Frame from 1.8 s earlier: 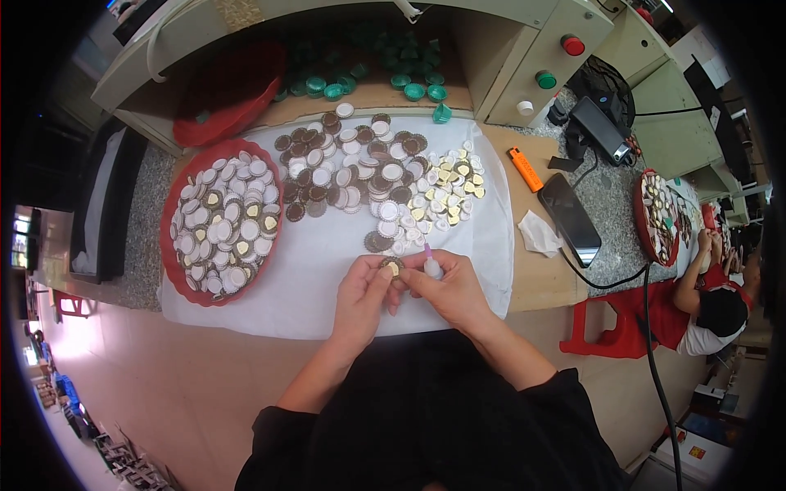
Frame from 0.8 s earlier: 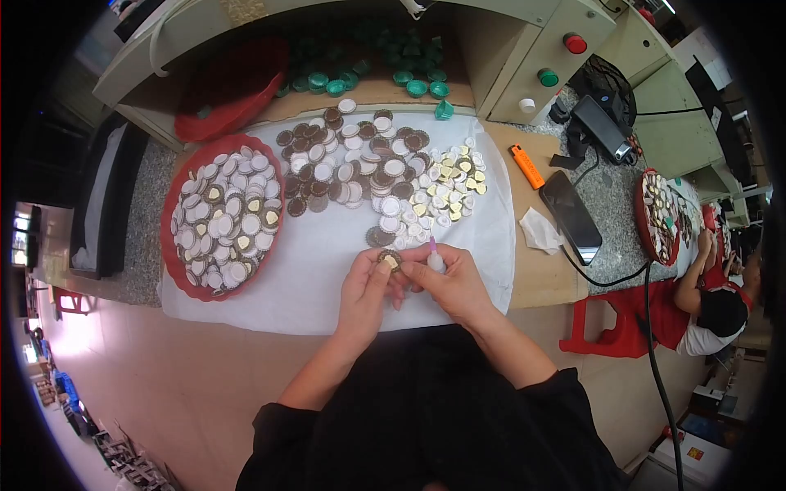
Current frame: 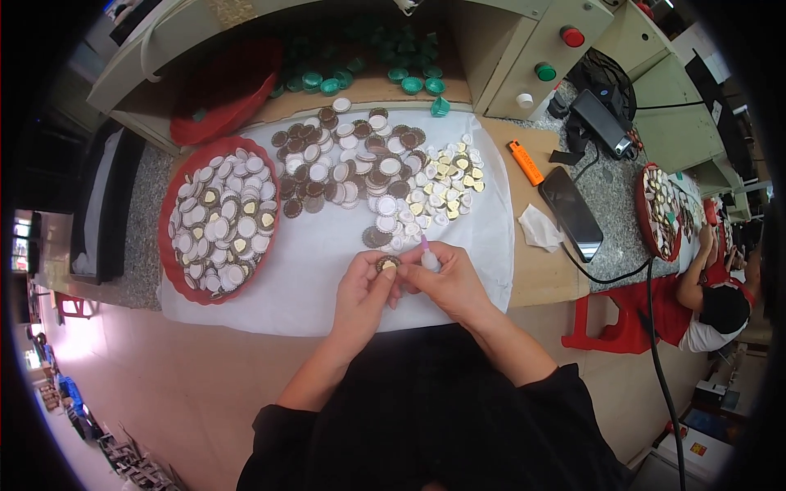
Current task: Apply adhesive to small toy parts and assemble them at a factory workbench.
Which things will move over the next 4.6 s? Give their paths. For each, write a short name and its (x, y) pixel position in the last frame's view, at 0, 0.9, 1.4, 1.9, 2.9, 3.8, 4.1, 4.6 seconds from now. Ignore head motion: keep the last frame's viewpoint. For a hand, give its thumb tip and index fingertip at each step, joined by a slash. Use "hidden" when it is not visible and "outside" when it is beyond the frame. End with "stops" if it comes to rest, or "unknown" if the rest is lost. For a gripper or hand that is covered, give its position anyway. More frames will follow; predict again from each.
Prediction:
small glue bottle with purple nozzle: (429, 259) (448, 261) (449, 264) (455, 269) (451, 274) (439, 281) (437, 273) (436, 273)
brown disc with gold heart: (388, 264) (412, 269) (414, 271) (411, 274) (411, 279) (402, 284) (396, 271) (395, 274)
left hand: (394, 272)/(394, 262) (409, 284)/(409, 266) (416, 285)/(414, 263) (407, 289)/(409, 270) (407, 294)/(407, 276) (395, 292)/(397, 284) (388, 280)/(390, 263) (389, 279)/(389, 269)
right hand: (405, 269)/(400, 266) (422, 274)/(416, 263) (425, 276)/(422, 266) (424, 279)/(421, 265) (420, 288)/(420, 276) (412, 293)/(412, 288) (411, 281)/(407, 273) (412, 288)/(408, 273)

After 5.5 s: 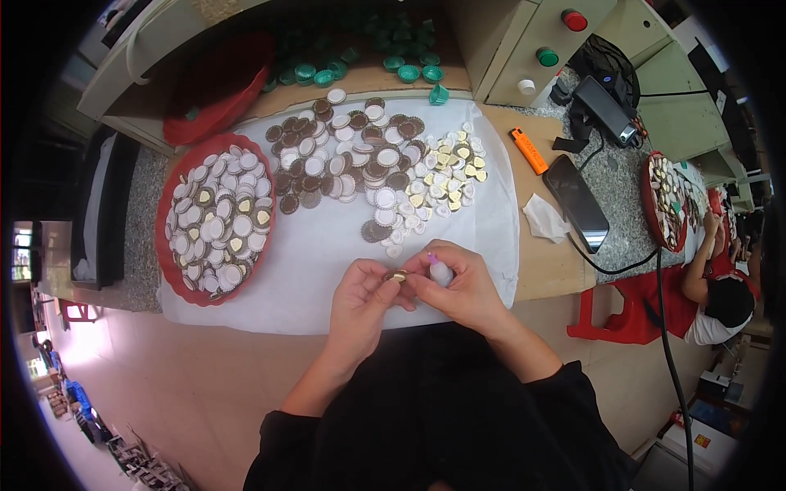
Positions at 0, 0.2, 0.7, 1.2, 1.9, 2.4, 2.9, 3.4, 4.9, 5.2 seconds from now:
small glue bottle with purple nozzle: (440, 271) (441, 270) (434, 269) (447, 254) (440, 252) (417, 257) (451, 236) (442, 248) (437, 259) (450, 247)
round brown disc: (381, 232) (381, 232) (381, 232) (381, 232) (378, 257) (390, 266) (375, 247) hidden hidden (374, 247)
left hand: (393, 281)/(391, 271) (394, 280)/(394, 269) (382, 277)/(386, 266) (364, 244)/(356, 222) (376, 258)/(378, 242) (373, 267)/(399, 250) (358, 249)/(382, 228) unknown
right hand: (415, 283)/(411, 274) (415, 282)/(413, 274) (410, 288)/(411, 277) (445, 251)/(428, 231) (444, 247)/(433, 230) (427, 254)/(419, 241) (458, 243)/(458, 220) (440, 257)/(447, 236) (426, 271)/(438, 246) (445, 256)/(457, 233)

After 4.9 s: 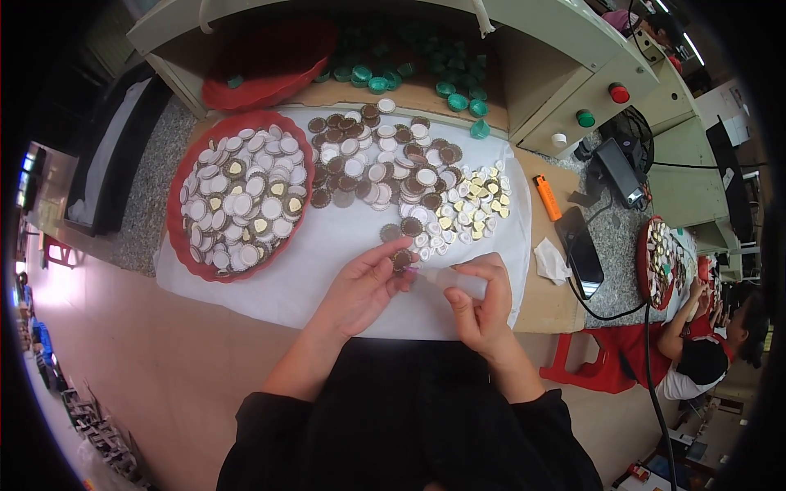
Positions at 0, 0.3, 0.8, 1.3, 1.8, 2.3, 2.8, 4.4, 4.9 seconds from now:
small glue bottle with purple nozzle: (461, 281) (473, 272) (485, 266) (436, 275) (458, 276) (455, 282) (453, 278) (468, 273) (460, 270)
round brown disc: hidden (400, 258) (382, 253) (373, 250) (402, 267) (415, 284) (413, 283) (399, 278) hidden
small gold heart piece: hidden hidden hidden hidden (419, 276) (413, 286) (412, 284) (399, 278) hidden
right hand: (447, 290)/(465, 269) (468, 280)/(482, 260) (480, 277)/(484, 251) (442, 280)/(423, 269) (429, 280)/(426, 272) (425, 290)/(431, 276) (424, 285)/(426, 272) (435, 284)/(435, 265) (457, 269)/(455, 254)

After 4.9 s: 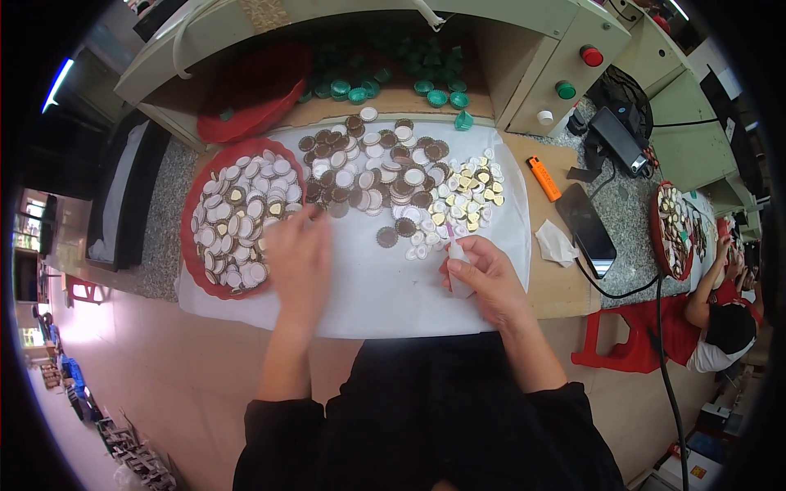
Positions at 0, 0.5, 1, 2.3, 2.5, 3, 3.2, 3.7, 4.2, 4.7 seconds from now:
small glue bottle with purple nozzle: (458, 264) (469, 259) (478, 256) (461, 276) (461, 278) (451, 285) (468, 275) (475, 252) (460, 253) (457, 274)
round brown disc: (387, 237) (403, 283) (403, 271) (397, 270) (396, 269) (398, 268) (396, 268) (383, 269) (376, 267) (413, 281)
small gold heart piece: hidden hidden hidden hidden hidden hidden hidden hidden (432, 248) (418, 286)
left hand: (326, 232)/(320, 218) (406, 281)/(411, 268) (388, 272)/(412, 256) (383, 273)/(408, 253) (384, 273)/(405, 252) (388, 276)/(407, 253) (384, 272)/(407, 253) (365, 272)/(392, 252) (356, 272)/(382, 249) (400, 283)/(421, 265)
right hand: (455, 263)/(452, 249) (470, 265)/(473, 249) (482, 262)/(484, 243) (450, 286)/(464, 262) (450, 290)/(465, 266) (440, 299)/(457, 274) (458, 286)/(471, 264) (469, 261)/(471, 240) (440, 257)/(440, 250) (427, 287)/(431, 274)

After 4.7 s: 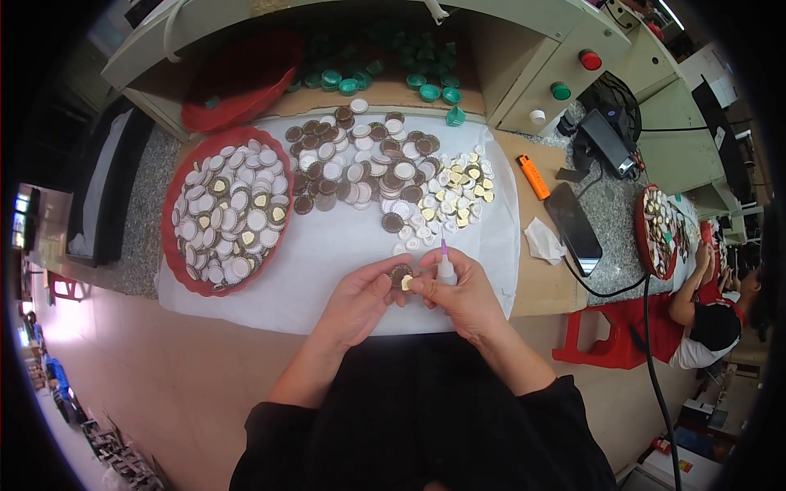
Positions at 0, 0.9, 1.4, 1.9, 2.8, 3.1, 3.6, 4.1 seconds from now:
round brown disc: (402, 277) (401, 279) (402, 275) (397, 274) (359, 266) hidden hidden hidden
round brown disc: (392, 222) (392, 222) (392, 222) (392, 222) (392, 222) (392, 222) (383, 245) (381, 272)
left hand: (388, 279)/(409, 261) (393, 283)/(409, 263) (400, 288)/(406, 255) (395, 275)/(409, 261) (346, 263)/(355, 254) (259, 217)/(250, 196) (383, 242)/(380, 235) (375, 262)/(386, 255)
right hand: (416, 283)/(420, 270) (410, 281)/(416, 267) (409, 277)/(411, 269) (412, 280)/(410, 272) (423, 275)/(419, 261) (444, 258)/(437, 249) (449, 259)/(441, 247) (455, 257)/(450, 244)

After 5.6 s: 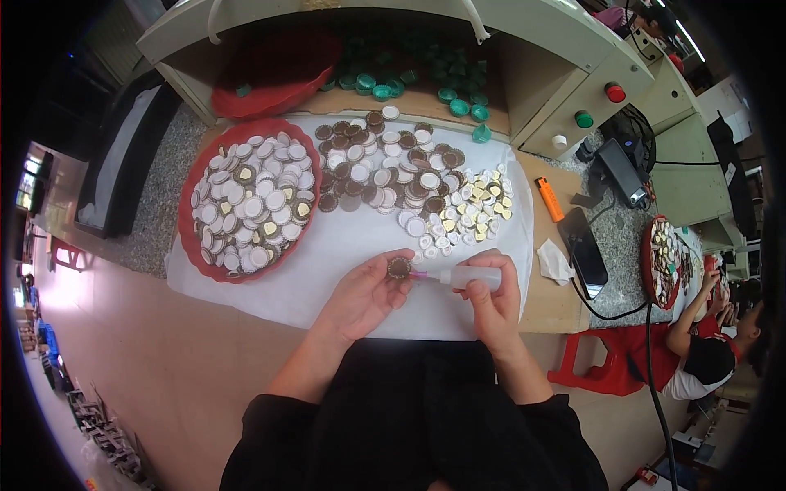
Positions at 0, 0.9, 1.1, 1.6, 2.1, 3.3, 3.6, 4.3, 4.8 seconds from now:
small glue bottle with purple nozzle: (470, 277) (456, 285) (457, 283) (461, 286) (455, 289) (459, 268) (446, 259) (465, 279) (456, 278)
round brown disc: (399, 268) (399, 270) (399, 270) (400, 269) (401, 270) (377, 263) (378, 263) (414, 279) (418, 285)
left hand: (382, 258)/(410, 256) (382, 259)/(410, 258) (381, 260)/(409, 258) (382, 260)/(408, 256) (385, 262)/(409, 258) (358, 261)/(385, 248) (354, 260)/(383, 248) (396, 270)/(420, 266) (402, 278)/(425, 274)
right hand: (473, 283)/(474, 265) (450, 294)/(462, 273) (449, 292)/(463, 270) (452, 298)/(468, 276) (446, 300)/(462, 277) (465, 271)/(453, 255) (457, 265)/(438, 252) (436, 290)/(435, 276) (426, 288)/(437, 272)

